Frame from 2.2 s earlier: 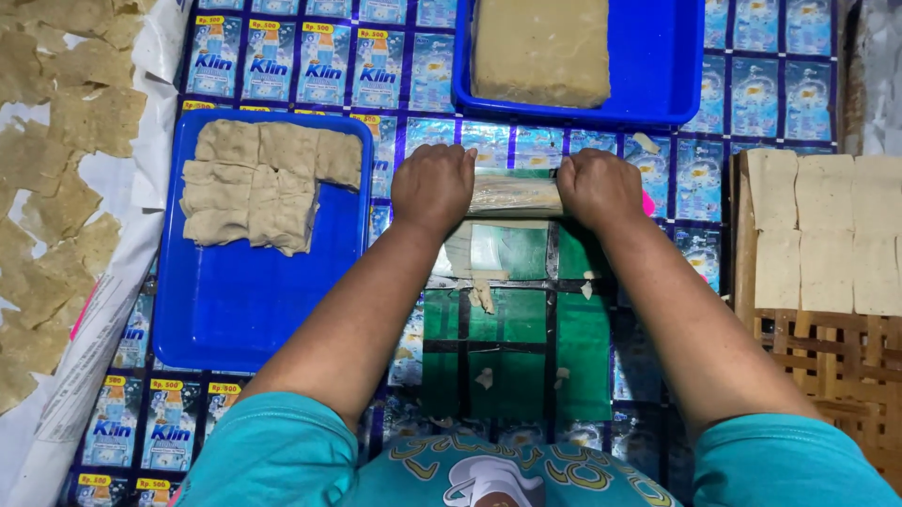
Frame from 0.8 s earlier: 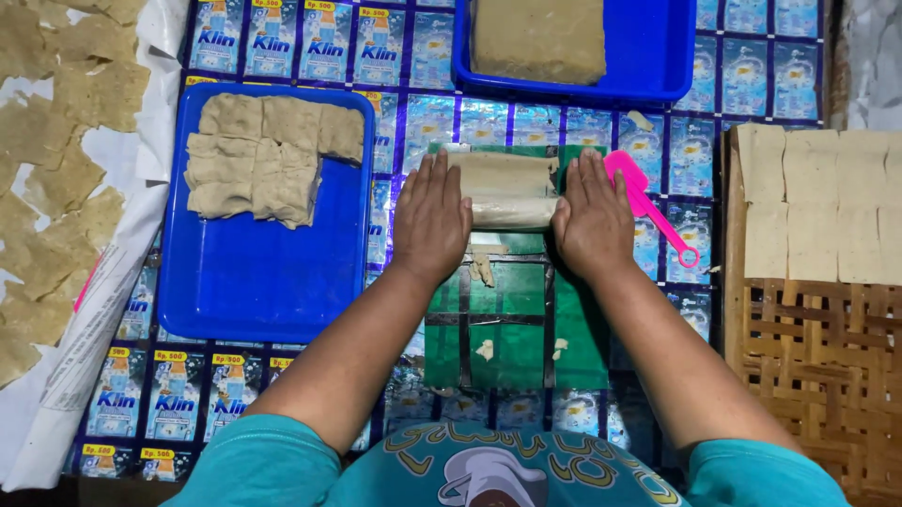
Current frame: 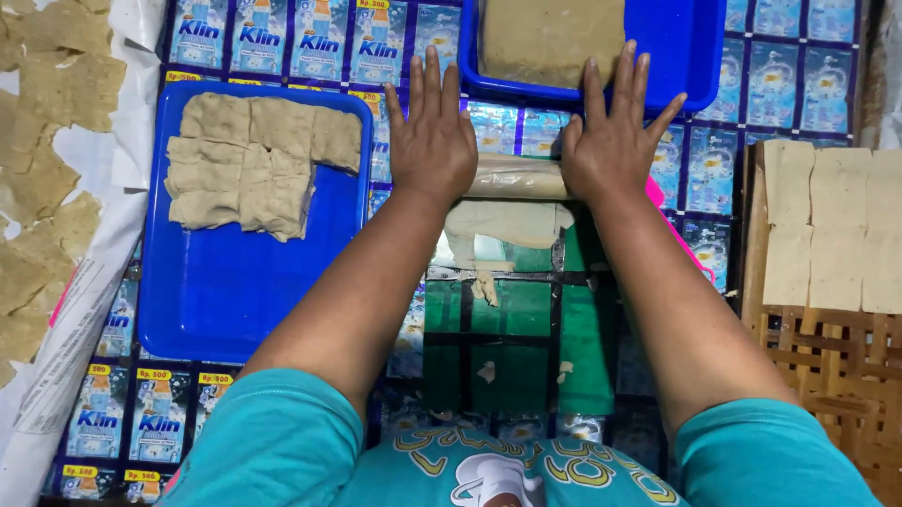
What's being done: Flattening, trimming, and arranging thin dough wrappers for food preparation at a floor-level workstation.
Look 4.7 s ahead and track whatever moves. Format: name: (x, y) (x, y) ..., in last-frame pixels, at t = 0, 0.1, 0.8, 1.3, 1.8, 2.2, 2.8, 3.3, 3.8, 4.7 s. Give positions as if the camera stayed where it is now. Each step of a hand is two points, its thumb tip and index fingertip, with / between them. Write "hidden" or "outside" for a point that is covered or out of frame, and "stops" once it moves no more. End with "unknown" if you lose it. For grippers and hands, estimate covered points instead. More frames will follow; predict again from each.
plastic-wrapped rolling pin: (517, 179) (518, 174) (504, 218) (560, 137) (644, 186) (653, 205) (656, 207) (624, 190) (512, 232) (504, 232)
left hand: (459, 118)/(445, 64) (458, 104)/(440, 53) (462, 213)/(445, 174) (472, 273)/(478, 239) (492, 273)/(491, 263) (501, 277)/(496, 263) (501, 231)/(520, 204) (504, 238)/(504, 235) (468, 218)/(475, 180) (465, 228)/(454, 193)
right hand: (578, 121)/(596, 59) (576, 108)/(598, 45) (548, 207)/(565, 163) (582, 226)/(615, 196) (636, 276)/(674, 255) (644, 292)/(682, 270) (646, 293)/(684, 271) (622, 280)/(662, 252) (558, 265)/(559, 219) (537, 235)/(566, 193)

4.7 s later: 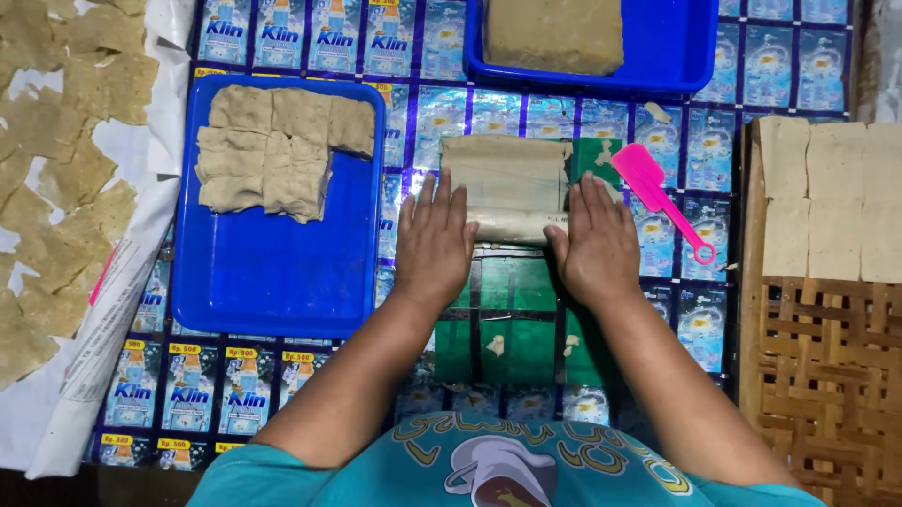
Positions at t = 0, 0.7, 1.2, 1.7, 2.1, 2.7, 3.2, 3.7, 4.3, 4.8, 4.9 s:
plastic-wrapped rolling pin: (513, 227) (520, 178) (514, 209) (520, 239) (538, 307) (441, 200) (417, 212) (420, 203) (423, 200) (417, 205) (413, 206)
pink plastic spatula: (662, 200) (662, 200) (662, 200) (662, 200) (688, 207) (668, 226) (606, 314) (587, 293) (589, 232) (540, 265) (517, 298)
left hand: (474, 223)/(462, 189) (469, 113)/(446, 65) (466, 180)/(453, 135) (476, 262)/(464, 213) (485, 307)/(473, 258) (442, 304)/(428, 257) (447, 299)/(444, 266) (449, 293)/(448, 259) (451, 289)/(450, 256) (446, 293)/(446, 260) (445, 295)/(444, 262)
right hand: (545, 229)/(574, 186) (567, 102)/(591, 48) (561, 175)/(572, 131) (568, 242)/(599, 195) (657, 223)/(665, 220) (659, 227)/(686, 214) (599, 300)/(612, 289) (585, 284)/(596, 277) (587, 230)/(599, 226) (538, 255)/(552, 247) (517, 287)/(531, 277)

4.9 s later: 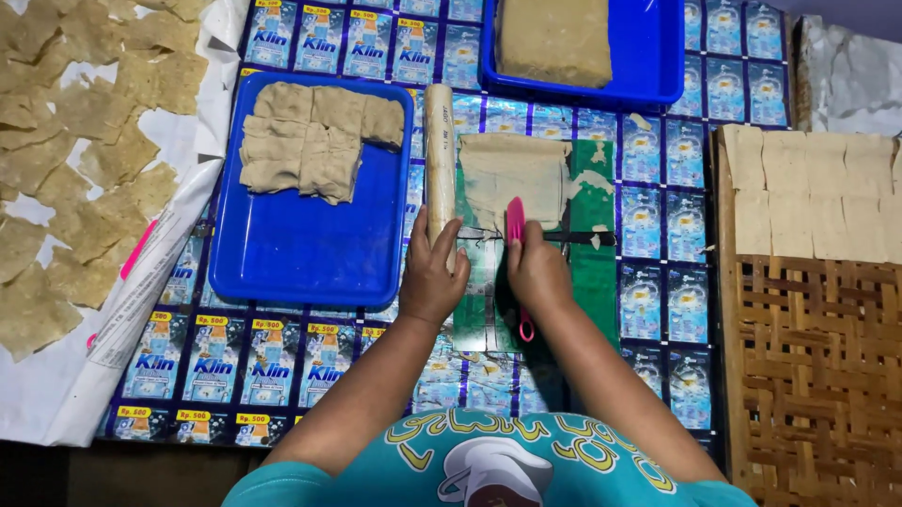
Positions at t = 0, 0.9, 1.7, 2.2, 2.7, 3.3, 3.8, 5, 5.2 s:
pink plastic spatula: (517, 249) (496, 225) (629, 207) (615, 210) (563, 207) (617, 169) (595, 163) (575, 177) (568, 171)
right hand: (516, 246)/(526, 241) (496, 218)/(505, 217) (607, 217)/(606, 208) (593, 226)/(589, 212) (544, 214)/(541, 210) (590, 175)/(591, 172) (570, 172)/(572, 170) (564, 188)/(562, 177) (556, 177)/(555, 172)

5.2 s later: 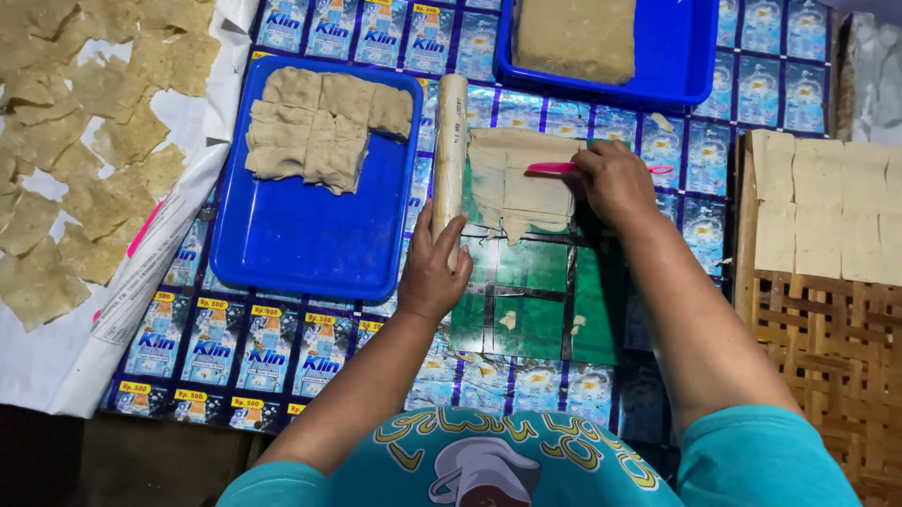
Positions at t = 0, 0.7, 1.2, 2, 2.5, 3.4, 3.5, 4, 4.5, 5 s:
pink plastic spatula: (592, 169) (614, 173) (635, 184) (618, 244) (544, 259) (605, 230) (604, 215) (621, 215) (615, 239) (622, 244)
square cut dough wrapper: (537, 193) (537, 193) (537, 193) (537, 193) (537, 193) (537, 193) (537, 193) (542, 175) (505, 157) (544, 180)
thin dough trimming strip: hidden hidden hidden hidden hidden hidden hidden hidden (507, 217) (529, 235)
left hand: (463, 247)/(467, 216) (463, 246)/(469, 216) (466, 246)/(470, 215) (463, 246)/(467, 215) (463, 248)/(466, 220) (500, 248)/(513, 226) (542, 239)/(534, 199) (532, 188)/(531, 178) (500, 143)/(504, 127) (526, 157)/(525, 138)
right hand: (579, 174)/(578, 169) (599, 178)/(604, 177) (628, 186)/(637, 175) (612, 247)/(624, 242) (543, 265)/(553, 254) (584, 225)/(592, 230) (587, 211)/(585, 219) (611, 213)/(596, 208) (572, 236)/(572, 213) (568, 205)/(557, 184)

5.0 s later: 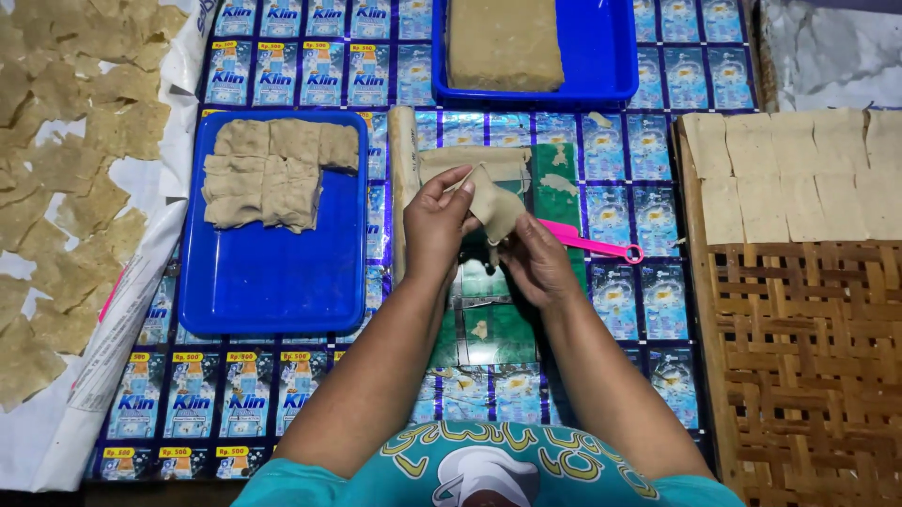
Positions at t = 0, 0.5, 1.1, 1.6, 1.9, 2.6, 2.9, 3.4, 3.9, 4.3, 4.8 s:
square cut dough wrapper: (492, 203) (485, 197) (562, 242) (637, 271) (700, 296) outside outside outside outside outside outside
thin dough trimming strip: (493, 255) (504, 292) (516, 304) (526, 314) stops
left hand: (470, 185)/(468, 168) (474, 189)/(469, 169) (545, 234)/(541, 221) (618, 253)/(616, 244) (669, 269)/(668, 263) (857, 430)/(855, 386) (816, 428)/(835, 385) (820, 420)/(836, 379) (818, 413)/(833, 374) (824, 420)/(833, 377) (822, 428)/(830, 386)
right hand: (522, 223)/(510, 204) (504, 304)/(498, 280) (575, 286)/(570, 281) (683, 293)/(675, 285) (746, 316)/(746, 314) outside outside outside outside outside outside

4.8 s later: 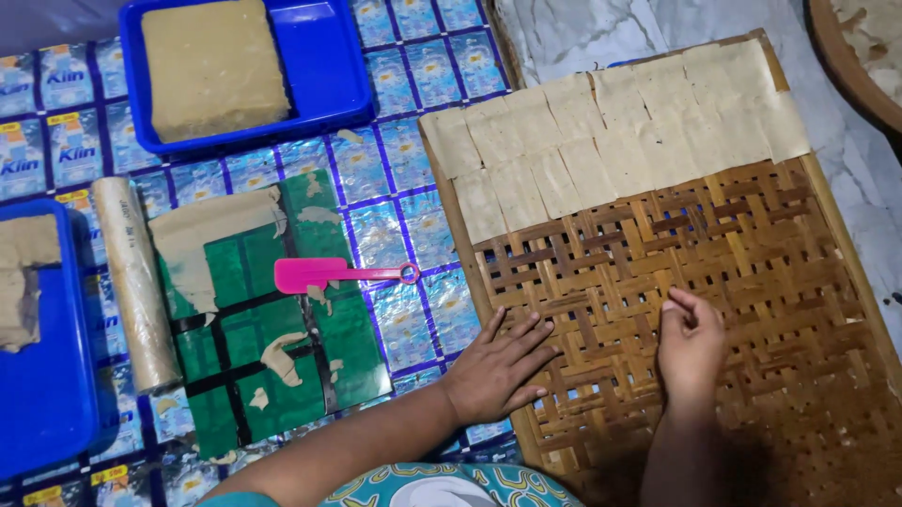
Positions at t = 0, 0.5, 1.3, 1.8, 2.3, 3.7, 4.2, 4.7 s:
plastic-wrapped rolling pin: (137, 286) (137, 286) (123, 278) (118, 276) (110, 278) (93, 285) (89, 278) (71, 264)
pink plastic spatula: (345, 275) (345, 275) (294, 272) (246, 267) (279, 243) (204, 211) (260, 215) (312, 202)
rolled dough sheet: (197, 231) (197, 231) (197, 231) (193, 226) (200, 216) (207, 217) (190, 214) (185, 209)
left hand: (543, 390)/(552, 345) (461, 420)/(465, 379) (166, 359)/(153, 332) (162, 357)/(156, 330) (157, 360)/(151, 333) (161, 360)/(146, 331) (162, 354)/(146, 324) (151, 289)/(146, 267)
right hand: (668, 311)/(672, 298) (574, 359)/(583, 336) (336, 286)/(298, 271) (255, 268)/(237, 272) (294, 258)/(287, 247) (239, 240)/(206, 203) (272, 240)/(264, 206) (319, 214)/(308, 200)

